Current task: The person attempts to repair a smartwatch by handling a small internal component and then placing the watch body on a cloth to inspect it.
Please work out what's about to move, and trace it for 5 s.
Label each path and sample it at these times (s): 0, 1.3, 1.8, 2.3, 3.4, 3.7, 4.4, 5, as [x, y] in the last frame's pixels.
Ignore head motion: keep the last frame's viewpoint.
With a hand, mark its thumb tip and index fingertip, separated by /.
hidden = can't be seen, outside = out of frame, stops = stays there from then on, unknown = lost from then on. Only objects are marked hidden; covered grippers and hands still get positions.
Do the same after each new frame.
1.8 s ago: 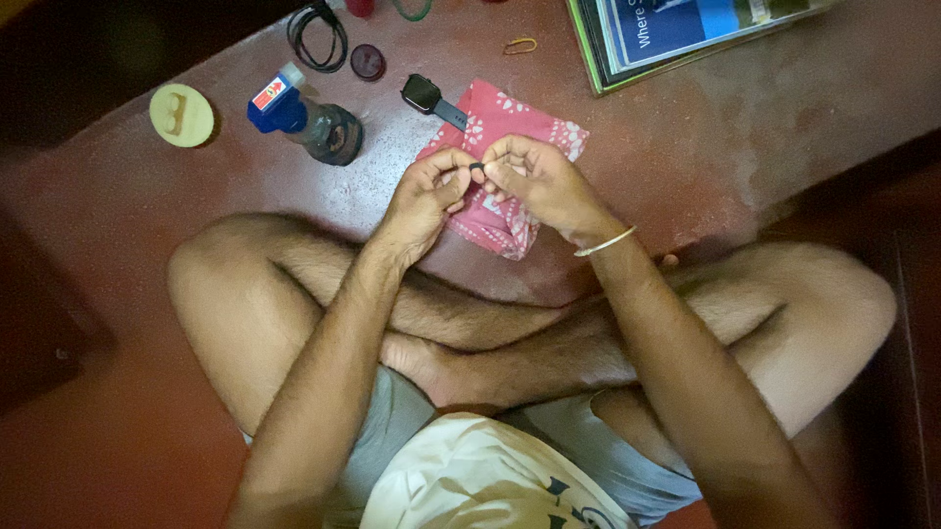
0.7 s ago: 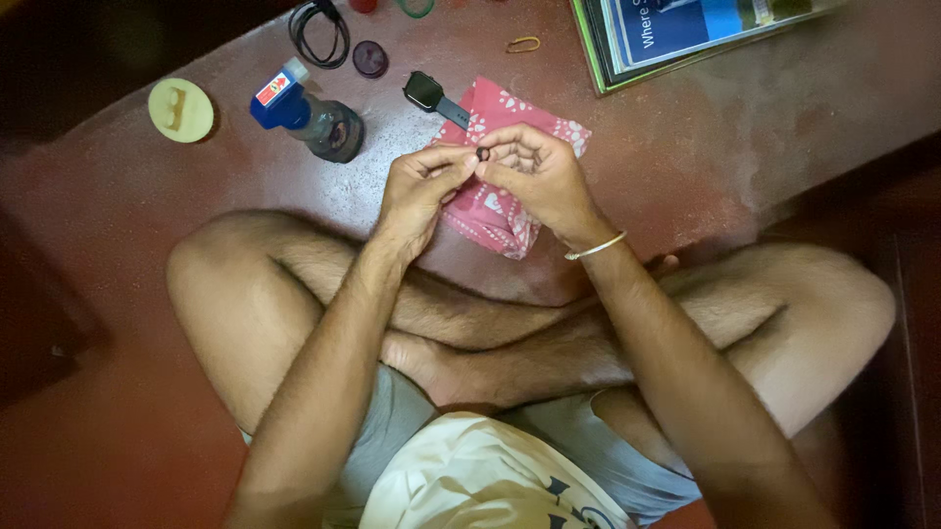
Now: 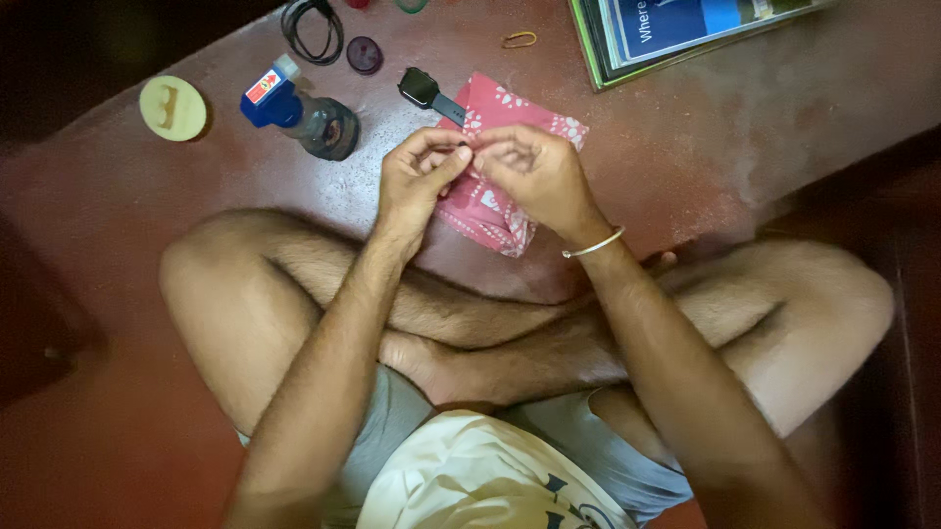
left hand: [467, 155]/[466, 142] [470, 161]/[471, 160] [472, 166]/[476, 164] [473, 168]/[473, 160] [480, 173]/[478, 156] [476, 171]/[470, 153] [481, 174]/[483, 138] [469, 163]/[465, 140]
right hand: [480, 162]/[476, 143] [523, 124]/[507, 128] [532, 122]/[511, 127] [493, 158]/[485, 146] [485, 151]/[493, 164] [488, 163]/[480, 147] [489, 153]/[487, 162] [491, 154]/[481, 155]

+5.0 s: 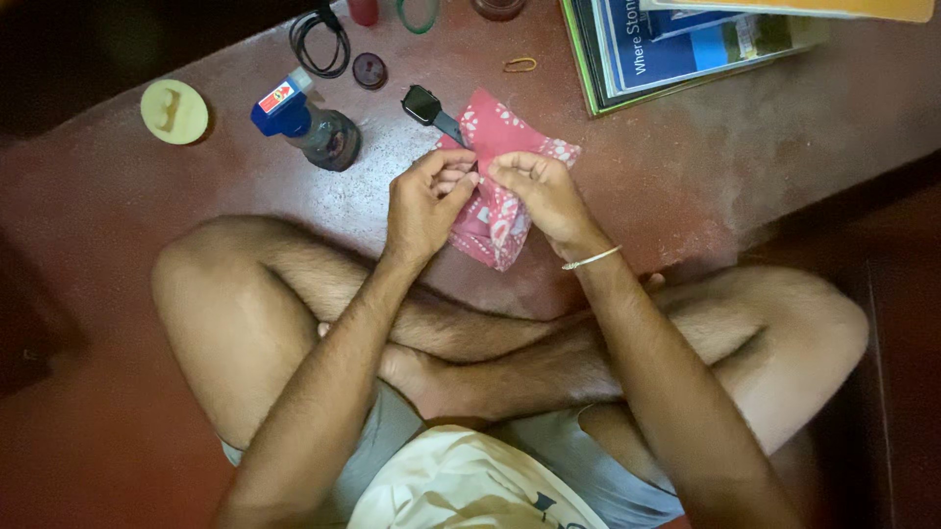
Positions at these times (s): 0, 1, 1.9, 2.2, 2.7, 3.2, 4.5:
left hand: [475, 179]/[472, 157] [479, 192]/[486, 171] [468, 181]/[480, 167] [471, 178]/[478, 166] [473, 175]/[480, 165] [477, 188]/[477, 173] [478, 183]/[466, 165]

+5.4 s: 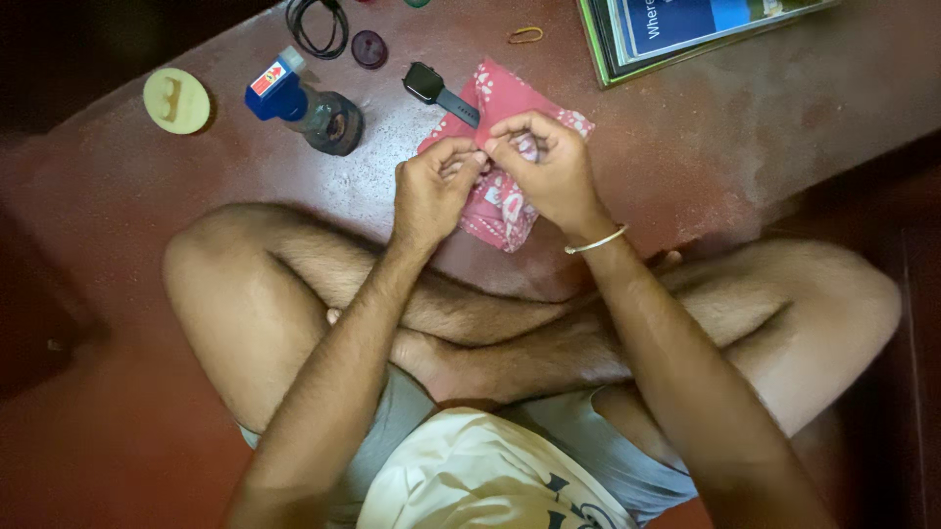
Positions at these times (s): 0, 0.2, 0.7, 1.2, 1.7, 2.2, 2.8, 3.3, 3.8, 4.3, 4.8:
small black strap keeper loop: [489, 158] [490, 159] [466, 147] [478, 154] [472, 153] [446, 135] [450, 134] hidden hidden hidden hidden
pink patterned cloth: [504, 150] [500, 151] [523, 165] stops
detached black watch strap: hidden hidden [518, 132] [517, 122] [520, 119] [480, 153] [479, 155] [485, 146] [480, 142] [473, 147] [469, 141]
left hand: [479, 159]/[481, 149] [483, 165]/[491, 158] [470, 158]/[468, 151] [486, 160]/[479, 161] [480, 161]/[468, 155] [450, 143]/[446, 137] [436, 128]/[445, 134] [457, 142]/[456, 119] [457, 139]/[453, 108] [445, 128]/[459, 115] [455, 137]/[462, 125]
right hand: [492, 147]/[493, 136] [498, 135]/[500, 126] [609, 156]/[626, 150] [528, 157]/[533, 124] [526, 144]/[539, 118] [498, 182]/[494, 152] [495, 185]/[493, 151] [497, 175]/[497, 145] [484, 173]/[486, 145] stops

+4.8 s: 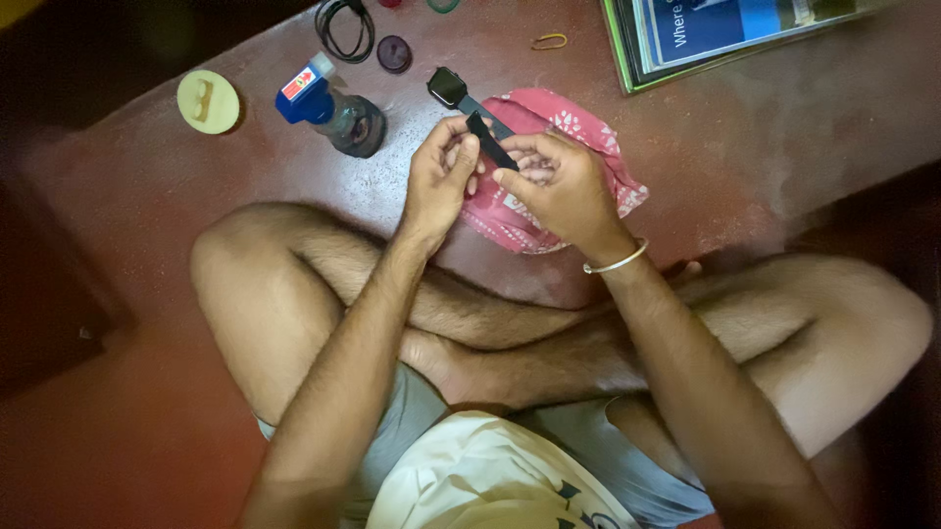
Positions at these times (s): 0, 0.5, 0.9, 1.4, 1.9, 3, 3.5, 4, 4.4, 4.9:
black smartwatch with one strap: [460, 98] [460, 98] [460, 98] [460, 98] [466, 107] [509, 160] [492, 162] [458, 196] [480, 194] [537, 179]
detached black watch strap: [491, 144] [491, 138] [486, 139] [477, 140] [451, 135] [469, 151] [461, 146] [178, 179] [315, 186] [471, 193]
left hand: [477, 140]/[485, 128] [493, 155]/[501, 138] [483, 147]/[488, 131] [484, 146]/[477, 145] [464, 147]/[463, 148] [504, 164]/[491, 149] [478, 159]/[473, 144] [197, 201]/[186, 197] [473, 213]/[463, 216] [481, 203]/[492, 201]
right hand: [498, 179]/[503, 144] [500, 168]/[517, 129] [503, 178]/[515, 132] [506, 185]/[517, 143] [509, 168]/[522, 150] [511, 159]/[509, 147] [523, 149]/[532, 138] [503, 195]/[505, 174] [514, 203]/[508, 168] [550, 158]/[527, 154]

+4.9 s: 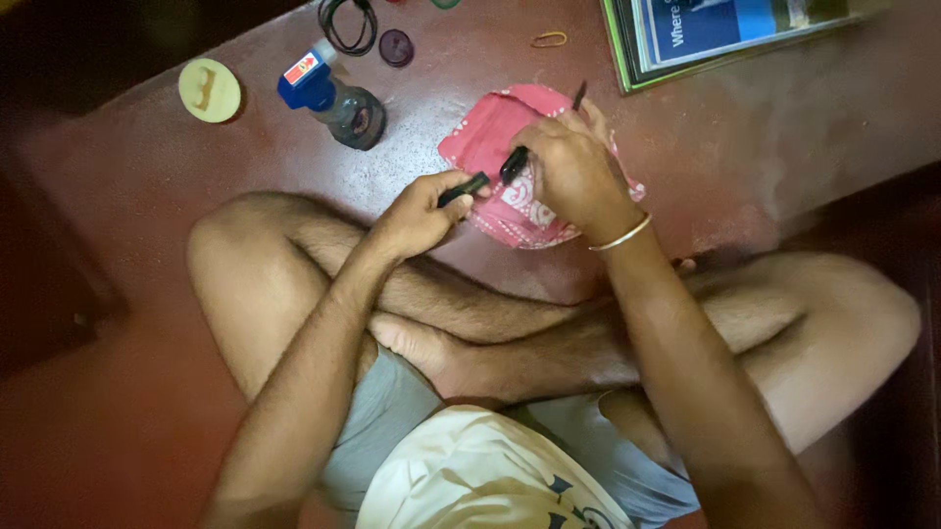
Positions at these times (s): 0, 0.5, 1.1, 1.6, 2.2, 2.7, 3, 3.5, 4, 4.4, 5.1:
black smartwatch with one strap: [518, 162] [561, 185] [562, 224] [600, 466] [600, 466] [600, 466] [600, 466] [542, 292] [547, 256] [520, 207] [559, 147]
detached black watch strap: [463, 188] [470, 183] [502, 242] [523, 282] [548, 328] [574, 310] [564, 296] [586, 284] [582, 278] [620, 243] [606, 189]
left hand: [472, 198]/[484, 196] [461, 179]/[481, 200] [492, 218]/[496, 217] [504, 292]/[505, 298] [498, 322]/[504, 315] [461, 338]/[480, 329] [474, 325]/[486, 315] [538, 231]/[485, 224] [536, 219]/[514, 214] [510, 169]/[496, 177] [544, 155]/[532, 152]
right hand: [540, 154]/[517, 149] [517, 167]/[505, 159] [509, 219]/[501, 207] [522, 304]/[516, 295] [532, 334]/[540, 317] [567, 318]/[570, 304] [560, 312]/[568, 291] [574, 295]/[584, 275] [567, 282]/[583, 265] [598, 255]/[608, 226] [577, 190]/[601, 164]

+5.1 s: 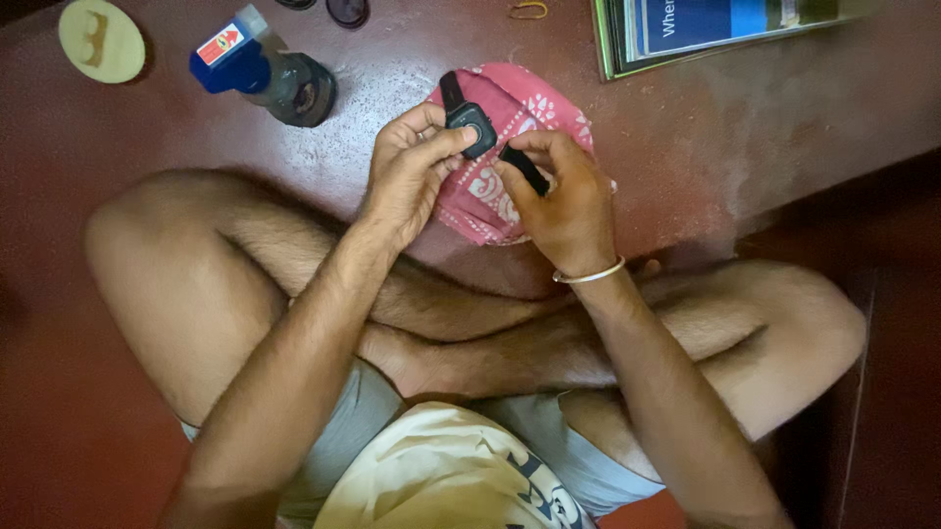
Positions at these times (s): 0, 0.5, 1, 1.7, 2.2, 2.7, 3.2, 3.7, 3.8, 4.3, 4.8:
black smartwatch with one strap: [468, 125] [477, 124] [468, 130] [456, 122] [477, 157] [477, 165] [477, 165] [477, 165] [477, 165] [475, 159] [483, 125]
detached black watch strap: [525, 168] [526, 170] [523, 169] [522, 153] [536, 156] [539, 157] [534, 169] [540, 174] [545, 172] [541, 167] [541, 158]
left hand: [469, 130]/[458, 127] [476, 138]/[478, 95] [475, 152]/[478, 108] [484, 140]/[481, 102] [486, 173]/[478, 148] [386, 152]/[382, 156] [429, 224]/[423, 239] [398, 98]/[399, 93] [411, 121]/[418, 129] [500, 167]/[461, 165] [477, 115]/[467, 125]
right hand: [499, 167]/[521, 143] [500, 165]/[520, 144] [496, 168]/[517, 143] [515, 165]/[533, 148] [524, 161]/[547, 149] [526, 158]/[550, 148] [523, 169]/[542, 152] [520, 170]/[540, 153] [524, 171]/[545, 155] [524, 167]/[540, 152] [528, 163]/[544, 144]

